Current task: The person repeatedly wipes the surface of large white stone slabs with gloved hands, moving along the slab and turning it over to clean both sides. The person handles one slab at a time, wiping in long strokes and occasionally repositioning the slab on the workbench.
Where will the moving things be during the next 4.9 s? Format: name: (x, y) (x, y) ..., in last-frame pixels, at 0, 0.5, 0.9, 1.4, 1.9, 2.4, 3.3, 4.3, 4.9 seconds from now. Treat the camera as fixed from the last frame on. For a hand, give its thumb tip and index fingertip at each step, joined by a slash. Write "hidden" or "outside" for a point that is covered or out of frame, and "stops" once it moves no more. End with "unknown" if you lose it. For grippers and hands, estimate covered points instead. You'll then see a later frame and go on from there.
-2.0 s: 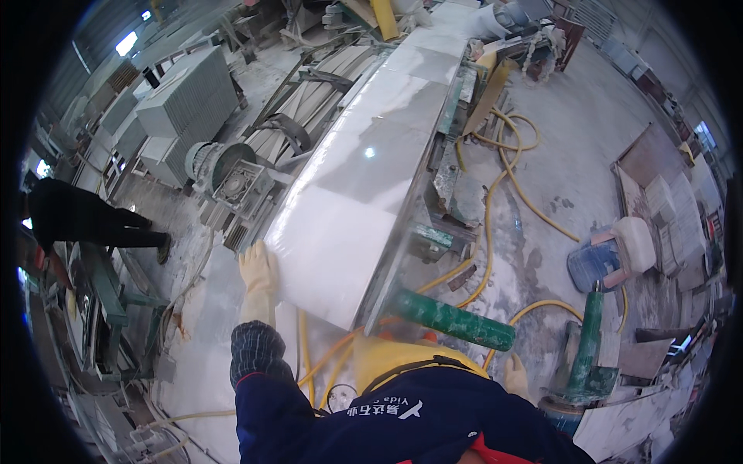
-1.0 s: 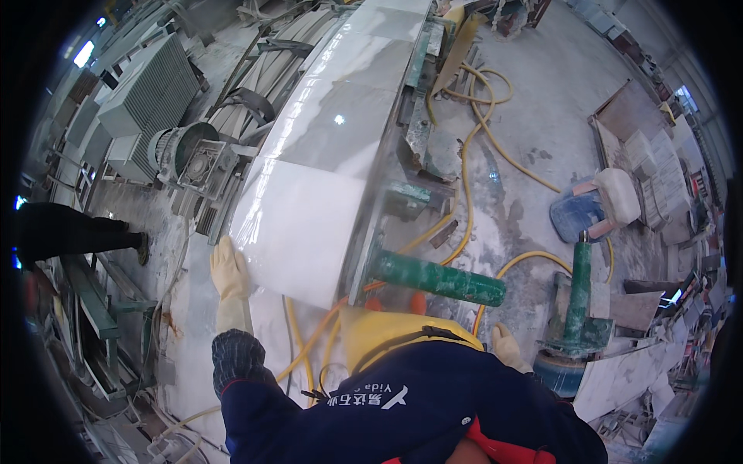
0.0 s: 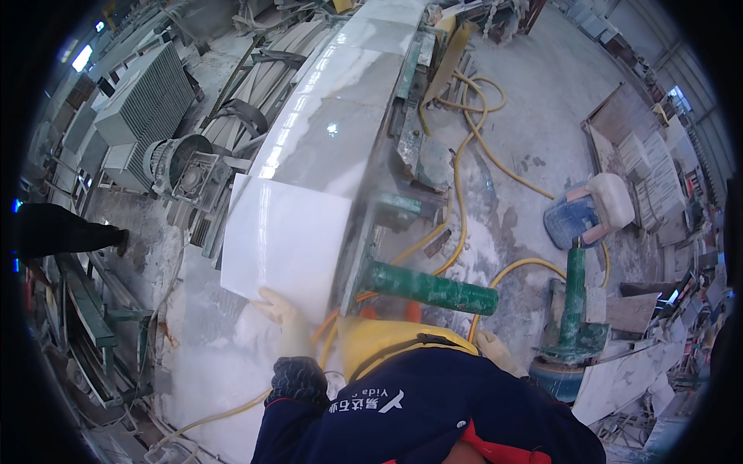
plain white stone slab: (284, 244) (287, 246) (268, 261) (398, 252) (545, 378) (536, 400) (541, 401) (542, 394) (545, 394)
left hand: (260, 288)/(250, 295) (270, 288)/(262, 288) (275, 257)/(269, 249) (343, 237)/(346, 228) (552, 332)/(542, 331) (556, 363)/(549, 364) (556, 359)/(548, 357) (540, 360)/(524, 356) (544, 361)/(525, 358)
right hand: (478, 338)/(477, 333) (401, 262)/(396, 250) (306, 245)/(314, 248) (428, 318)/(425, 310) (508, 426)/(502, 421) (500, 440)/(493, 435) (516, 443)/(512, 440) (575, 390)/(584, 390) (576, 389)/(585, 389)

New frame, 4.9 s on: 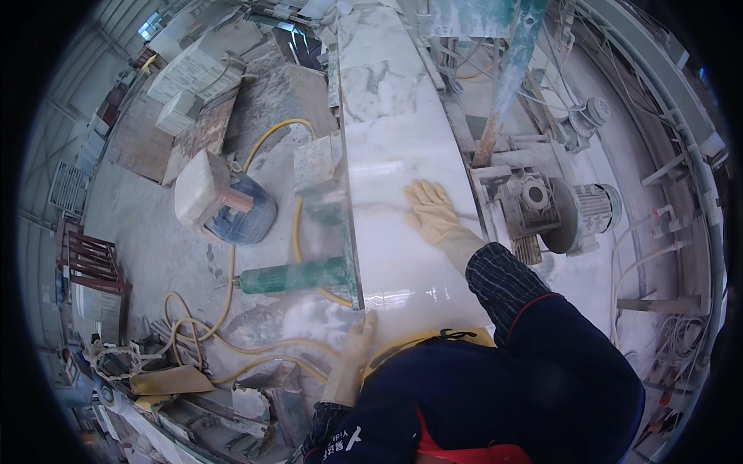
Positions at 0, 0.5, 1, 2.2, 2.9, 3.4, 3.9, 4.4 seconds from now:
plain white stone slab: (420, 278) (417, 272) (414, 264) (411, 254) (399, 235) (369, 270) (420, 242) (321, 449)
left hand: (372, 314)/(378, 321) (371, 311)/(379, 315) (371, 306)/(381, 311) (372, 298)/(379, 301) (373, 291)/(379, 296) (371, 312)/(380, 316) (355, 461)/(355, 458) outside

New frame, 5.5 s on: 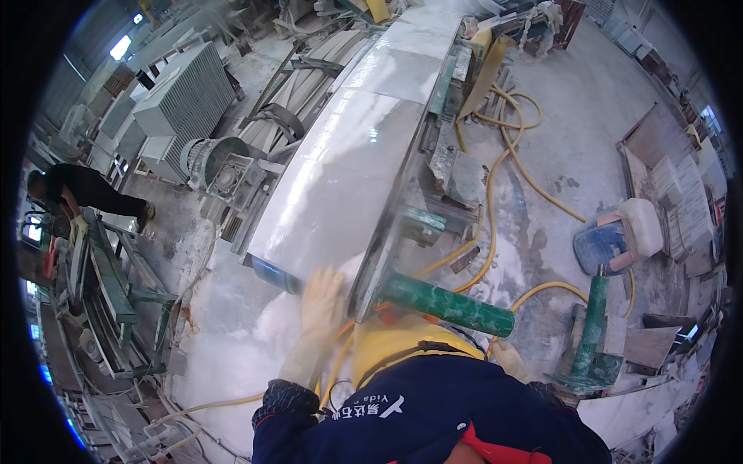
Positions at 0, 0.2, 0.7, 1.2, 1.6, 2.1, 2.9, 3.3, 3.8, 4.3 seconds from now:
grey and white stone slab: (319, 220) (320, 221) (325, 232) (320, 233) (319, 234) (319, 234) (315, 235) (306, 239) (289, 262) (458, 284)
left hand: (335, 291)/(336, 272) (280, 272)/(269, 254) (283, 208)/(271, 194) (261, 251)/(251, 233) (272, 257)/(252, 257) (284, 258)/(261, 261) (285, 267)/(268, 266) (282, 283)/(274, 280) (286, 270)/(291, 270) (349, 237)/(346, 234)
right hand: (493, 348)/(491, 348) (494, 363)/(494, 360) (499, 379)/(499, 376) (491, 365)/(487, 371) (488, 352)/(485, 356) (487, 352)/(482, 355) (395, 249)/(392, 237) (368, 227)/(368, 228) (326, 279)/(339, 270) (477, 358)/(463, 345)

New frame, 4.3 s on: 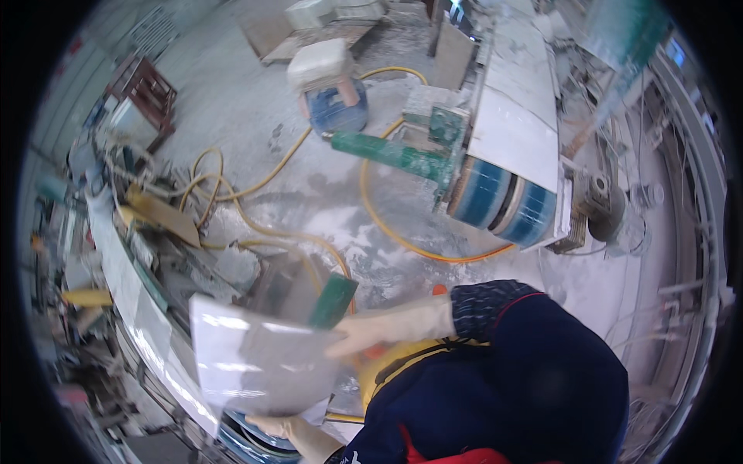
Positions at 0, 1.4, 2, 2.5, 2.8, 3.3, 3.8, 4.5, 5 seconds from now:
grey and white stone slab: (265, 360) (496, 225) (496, 216) (502, 197) (501, 193) (501, 191) stops
left hand: (248, 410)/(253, 406) (452, 199)/(450, 202) (452, 190)/(451, 195) (457, 190)/(453, 190) (446, 202)/(442, 205) (451, 204)/(446, 220) (456, 201)/(450, 216) (450, 204)/(445, 218) (449, 201)/(448, 216)
right hand: (331, 357)/(332, 354) (528, 285)/(518, 285) (527, 276)/(519, 276) (529, 203)/(538, 189) (497, 160)/(505, 145) stops

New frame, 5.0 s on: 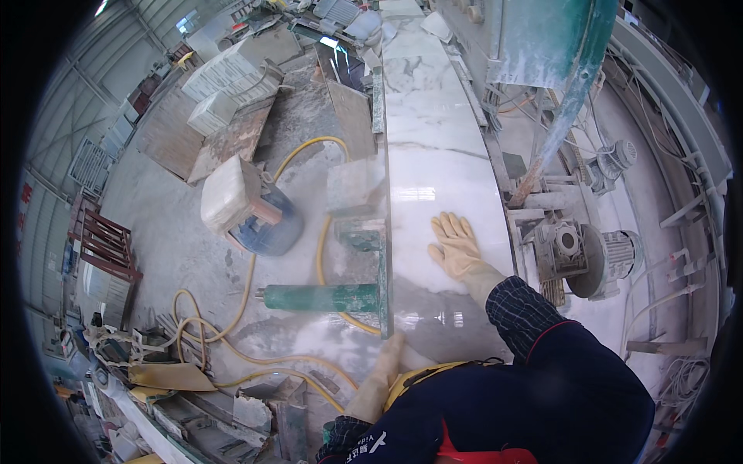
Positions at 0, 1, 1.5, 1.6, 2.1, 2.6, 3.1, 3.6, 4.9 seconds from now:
grey and white stone slab: (449, 283) (446, 273) (447, 278) (448, 283) (455, 280) (453, 279) (443, 293) (440, 285) (430, 270)
left hand: (399, 332)/(406, 336) (404, 323)/(411, 325) (407, 352)/(418, 344) (397, 349)/(409, 341) (394, 325)/(405, 320) (359, 387)/(360, 374) outside outside outside

